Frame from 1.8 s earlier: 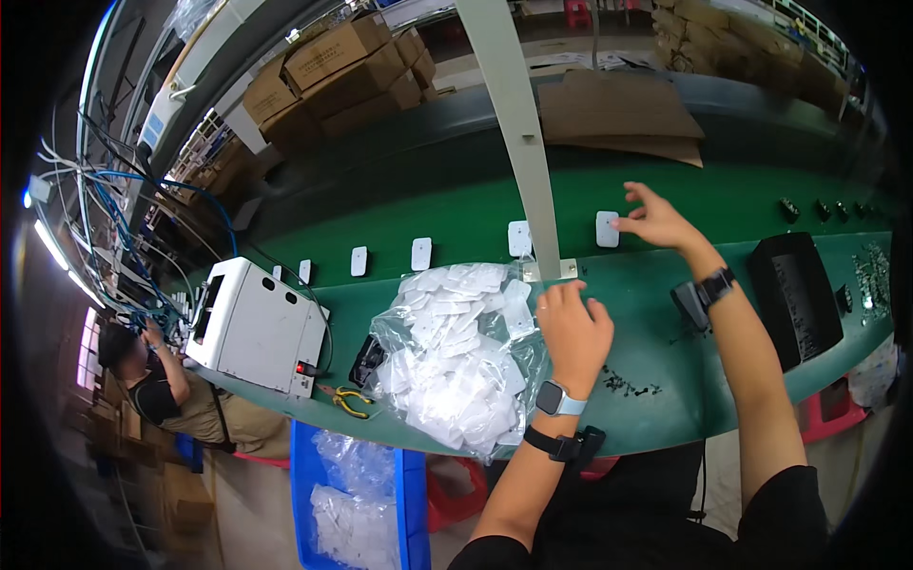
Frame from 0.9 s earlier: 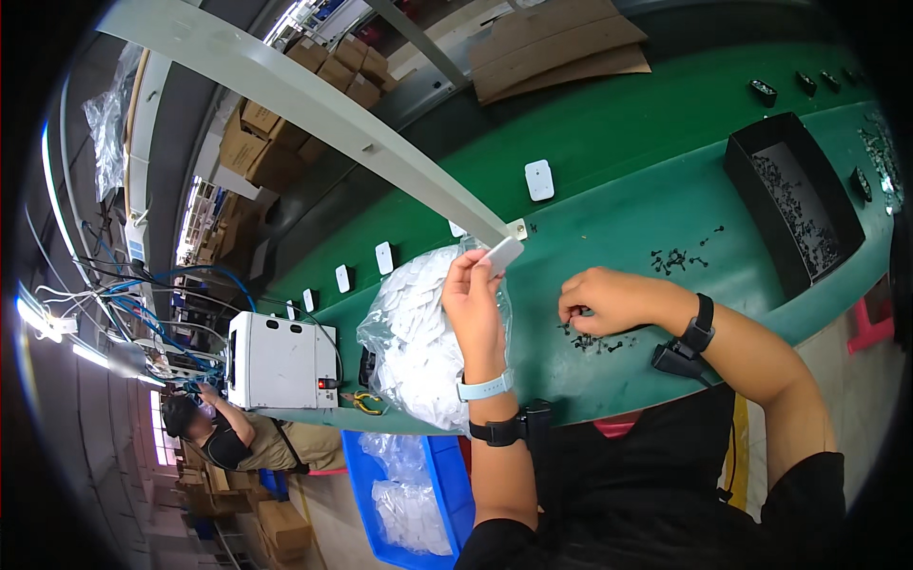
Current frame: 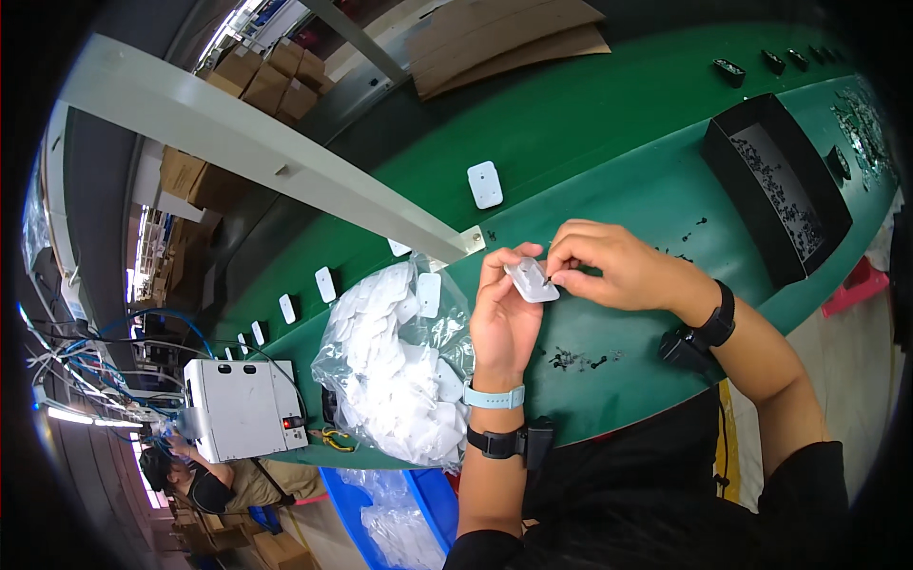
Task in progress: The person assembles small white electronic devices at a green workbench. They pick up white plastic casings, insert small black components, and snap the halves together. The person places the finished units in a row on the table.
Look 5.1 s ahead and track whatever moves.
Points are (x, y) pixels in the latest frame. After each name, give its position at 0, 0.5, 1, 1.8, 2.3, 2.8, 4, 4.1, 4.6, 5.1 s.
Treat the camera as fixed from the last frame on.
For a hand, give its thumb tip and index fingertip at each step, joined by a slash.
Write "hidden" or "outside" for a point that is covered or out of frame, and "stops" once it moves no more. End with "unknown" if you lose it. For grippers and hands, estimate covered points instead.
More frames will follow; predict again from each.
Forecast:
white plastic casing: (531, 279) (549, 279) (548, 268) (548, 270) (531, 272) (522, 264) (521, 259) (526, 255) (537, 258) (559, 255)
black device housing: (729, 73) (729, 73) (729, 73) (729, 73) (729, 73) (721, 77) (624, 243) (629, 236) (570, 263) (572, 259)
small black pin: (548, 281) (547, 280) (550, 262) (544, 264) (541, 265) (538, 259) hidden hidden hidden hidden
left hand: (502, 278)/(511, 258) (522, 284)/(526, 231) (523, 266)/(546, 245) (546, 277)/(552, 256) (538, 270)/(539, 249) (532, 268)/(542, 251) (492, 272)/(504, 239) (507, 267)/(515, 232) (530, 274)/(526, 242) (555, 281)/(545, 248)
right hand: (563, 279)/(562, 273) (563, 280)/(562, 272) (563, 263)/(567, 253) (561, 271)/(555, 257) (637, 76)/(625, 69) (723, 83)/(705, 71) (627, 257)/(593, 234) (639, 247)/(620, 208) (575, 268)/(558, 235) (576, 262)/(566, 240)

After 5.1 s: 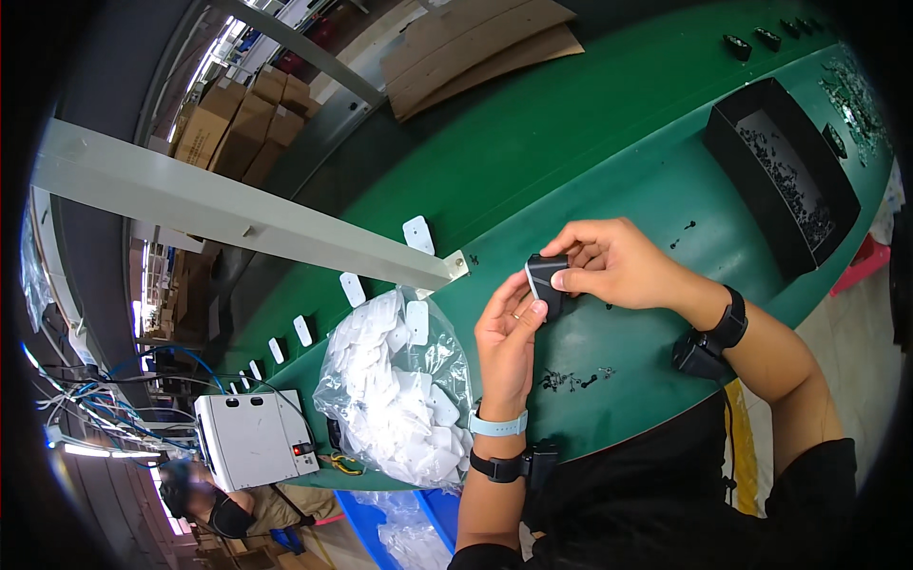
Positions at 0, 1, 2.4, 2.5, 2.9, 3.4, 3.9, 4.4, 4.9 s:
white plastic casing: (534, 284) (532, 307) (451, 224) stops
white plastic casing: hidden hidden (430, 302) (421, 310) (461, 284) (458, 289) (487, 289) (527, 295) (530, 294)
small black pin: hidden hidden hidden hidden hidden (523, 346) (532, 327) (535, 286) (535, 286)
left hand: (540, 302)/(528, 269) (548, 294)/(538, 270) (436, 314)/(418, 302) (427, 309)/(406, 301) (460, 290)/(444, 287) (459, 298)/(438, 282) (487, 293)/(476, 270) (540, 298)/(522, 265) (544, 298)/(525, 266)
right hand: (558, 282)/(548, 260) (564, 297)/(554, 256) (549, 365)/(538, 361) (546, 375)/(538, 368) (542, 362)/(542, 354) (537, 348)/(532, 340) (541, 334)/(539, 326) (552, 287)/(546, 278) (547, 289)/(547, 280)

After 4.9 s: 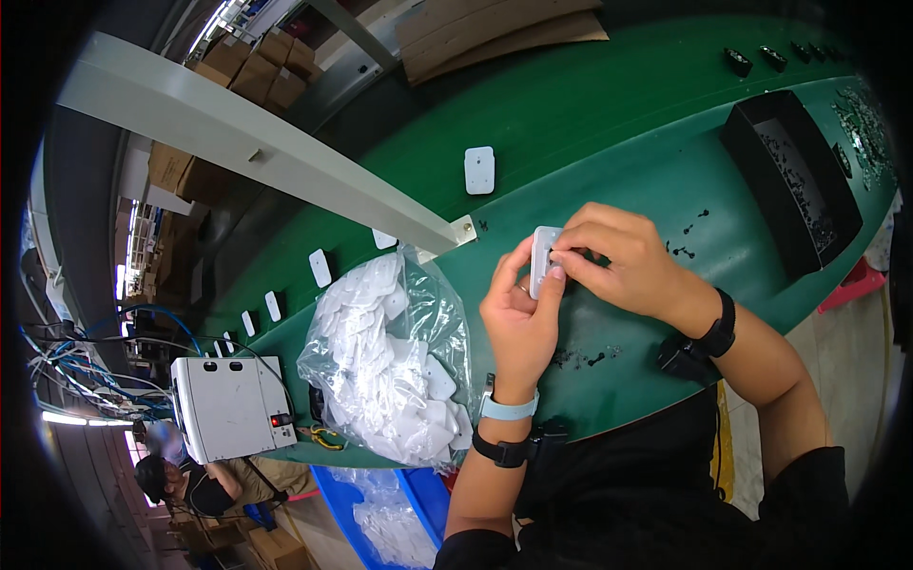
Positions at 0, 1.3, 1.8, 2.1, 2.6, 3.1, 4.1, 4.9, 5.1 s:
white plastic casing: (545, 262) (540, 264) (516, 260) (530, 252) (526, 242) (553, 246) (561, 249) (563, 261) (561, 241)
black device housing: (736, 61) (736, 61) (719, 66) (706, 32) (573, 256) (586, 250) hidden (555, 236) (547, 220)
small black pin: (552, 254) (540, 258) (523, 254) (538, 246) (527, 234) hidden hidden hidden hidden
left hand: (558, 268)/(540, 234) (531, 263)/(538, 251) (522, 263)/(530, 249) (525, 260)/(539, 244) (505, 256)/(521, 223) (542, 268)/(542, 238) (563, 273)/(543, 247) (556, 265)/(549, 244) (562, 252)/(540, 226)
right hand: (564, 258)/(565, 248) (582, 137)/(574, 124) (720, 73)/(712, 66) (712, 40)/(705, 38) (588, 247)/(577, 217) (583, 255)/(577, 222) (565, 261)/(564, 228) (573, 264)/(561, 229) (576, 243)/(566, 207)

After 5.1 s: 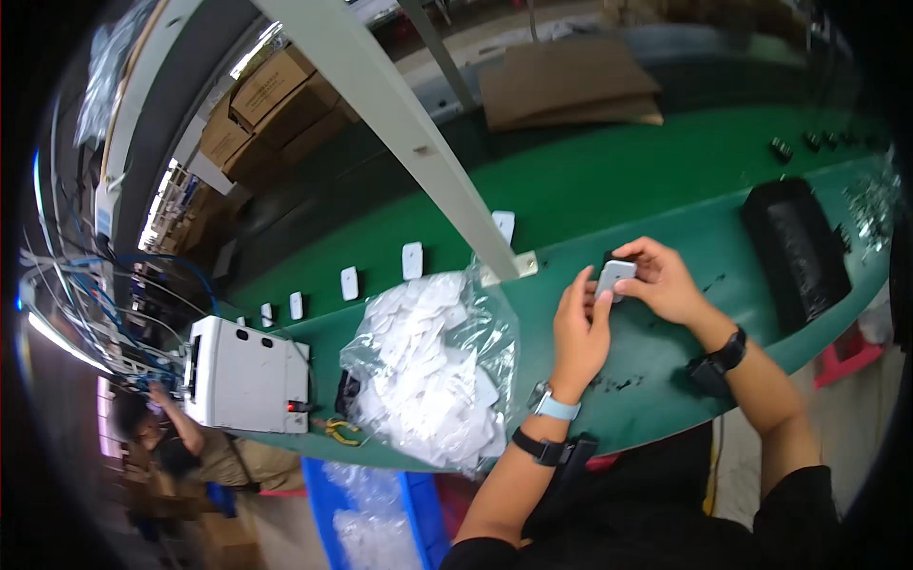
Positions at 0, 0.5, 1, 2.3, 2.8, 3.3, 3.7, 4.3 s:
white plastic casing: (615, 279) (595, 204) (588, 209) stops
white plastic casing: hidden hidden hidden (459, 354) (587, 292) (583, 280) (590, 297) (588, 305)
left hand: (607, 294)/(591, 270) (603, 283)/(597, 275) (567, 285)/(565, 279) (456, 367)/(453, 356) (562, 285)/(572, 278) (582, 294)/(582, 272) (586, 307)/(592, 298) (583, 309)/(592, 309)
right hand: (620, 288)/(616, 257) (598, 206)/(595, 175) (616, 299)/(618, 296) (593, 365)/(593, 361) (604, 304)/(605, 295) (613, 291)/(616, 282) (611, 300)/(616, 292) (609, 309)/(613, 302)

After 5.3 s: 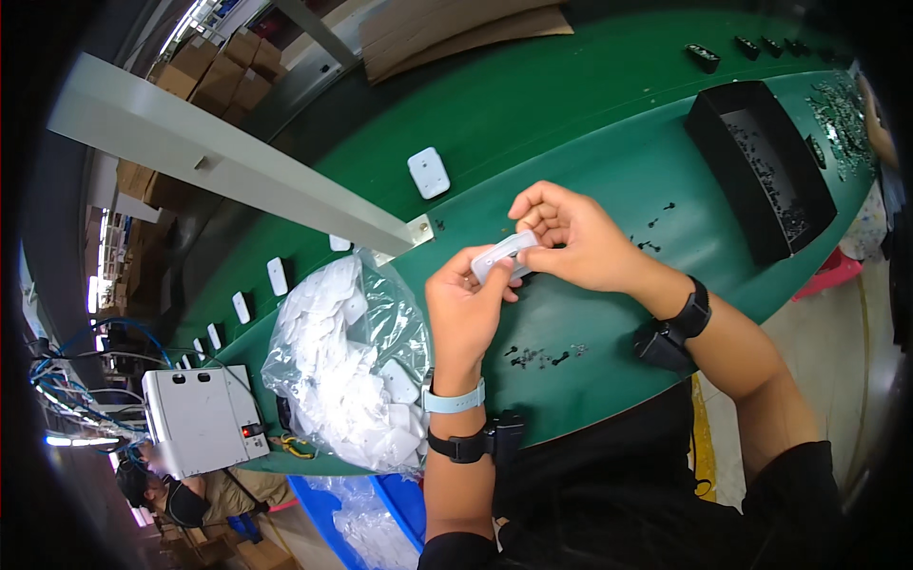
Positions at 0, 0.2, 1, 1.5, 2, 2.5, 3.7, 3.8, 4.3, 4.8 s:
white plastic casing: (505, 256) (502, 246) (640, 151) stops
white plastic casing: hidden hidden hidden hidden (396, 380) (402, 371) (502, 276) (518, 261) (528, 244) (536, 239)
small black pin: (506, 247) (507, 243) (638, 146) stops
small black pin: hidden hidden hidden hidden hidden hidden (557, 280) (547, 256) (546, 229) (540, 233)
left hand: (507, 257)/(507, 249) (502, 244)/(500, 233) (462, 231)/(476, 224) (474, 245)/(478, 241) (382, 388)/(372, 372) (410, 367)/(381, 376) (473, 256)/(471, 241) (490, 237)/(488, 228) (518, 252)/(508, 225) (535, 251)/(515, 226)
right hand: (522, 254)/(515, 219) (517, 246)/(507, 220) (637, 113)/(625, 101) (597, 264)/(592, 266) (590, 273)/(586, 275) (586, 277)/(580, 280) (563, 279)/(558, 274) (554, 263)/(551, 253) (551, 237)/(554, 226) (548, 237)/(554, 225)

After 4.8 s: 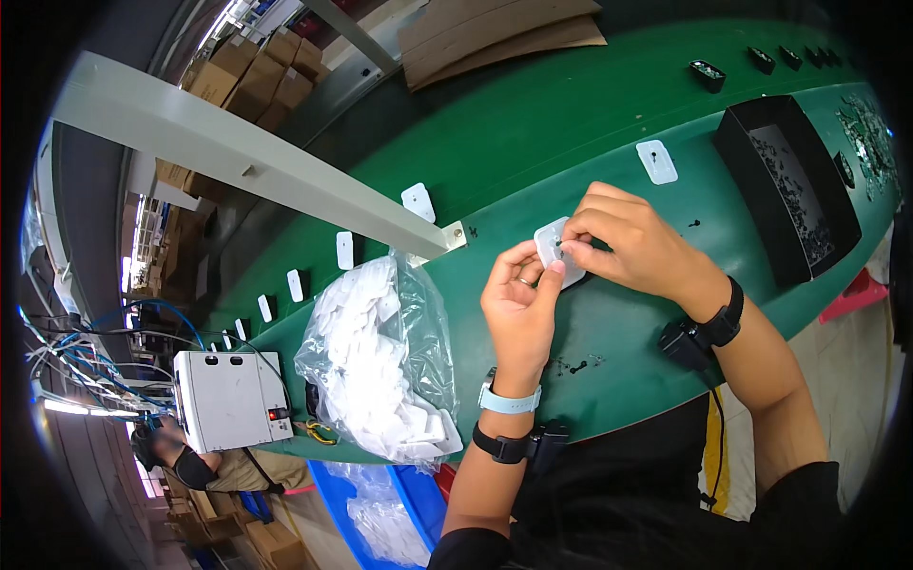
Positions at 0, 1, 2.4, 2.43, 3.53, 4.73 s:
white plastic casing: (559, 252) (544, 262) (651, 153) (652, 150) (660, 163) (660, 163)
white plastic casing: hidden hidden (443, 433) (442, 432) (455, 310) (537, 257)
small black pin: (561, 248) (545, 259) hidden hidden (658, 159) (658, 159)
left hand: (559, 263)/(542, 238) (544, 262)/(530, 240) (445, 456)/(435, 431) (446, 454)/(436, 429) (422, 290)/(446, 286) (531, 261)/(521, 235)
right hand: (572, 251)/(578, 240) (552, 261)/(546, 247) (641, 149)/(634, 146) (641, 148)/(635, 146) (543, 352)/(546, 348) (565, 259)/(570, 248)

